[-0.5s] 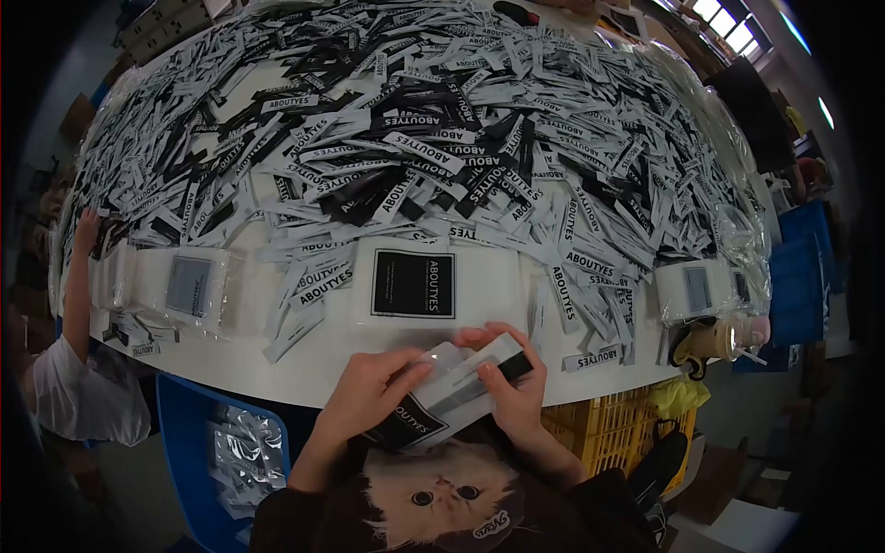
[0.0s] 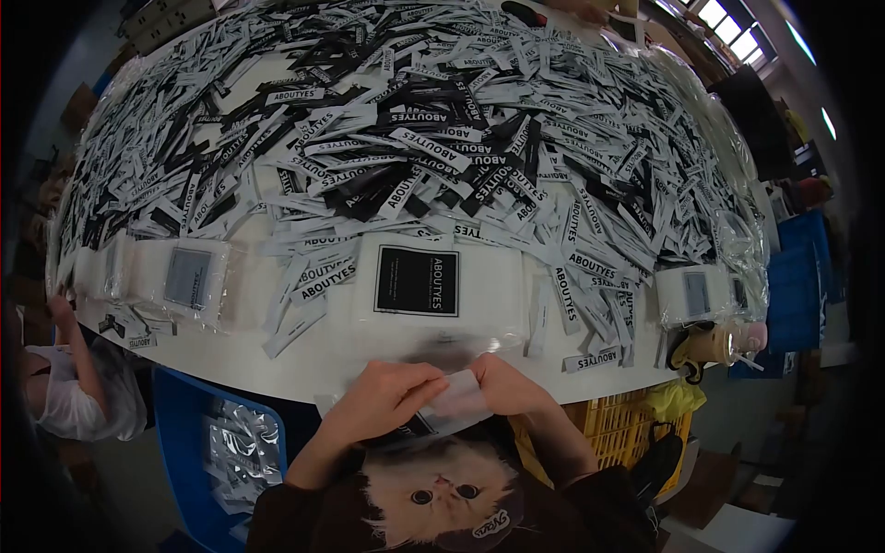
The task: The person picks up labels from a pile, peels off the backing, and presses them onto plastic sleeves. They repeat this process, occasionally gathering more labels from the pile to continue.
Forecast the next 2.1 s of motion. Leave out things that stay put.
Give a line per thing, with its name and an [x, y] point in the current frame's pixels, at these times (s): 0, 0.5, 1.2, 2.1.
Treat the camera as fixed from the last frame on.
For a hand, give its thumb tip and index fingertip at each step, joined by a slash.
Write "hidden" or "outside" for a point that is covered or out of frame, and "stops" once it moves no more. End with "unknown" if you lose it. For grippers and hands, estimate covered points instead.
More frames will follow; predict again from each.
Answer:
clear plastic sleeve with black label and contents: [436, 409] [437, 389] [238, 461] [244, 454]
narrow black label strip: hidden hidden [478, 199] [495, 404]
left hand: [443, 388]/[441, 381] [440, 385]/[440, 366] [224, 428]/[216, 425] [434, 311]/[433, 293]
right hand: [451, 400]/[444, 398] [445, 395]/[436, 389] [499, 219]/[486, 189] [469, 383]/[473, 384]

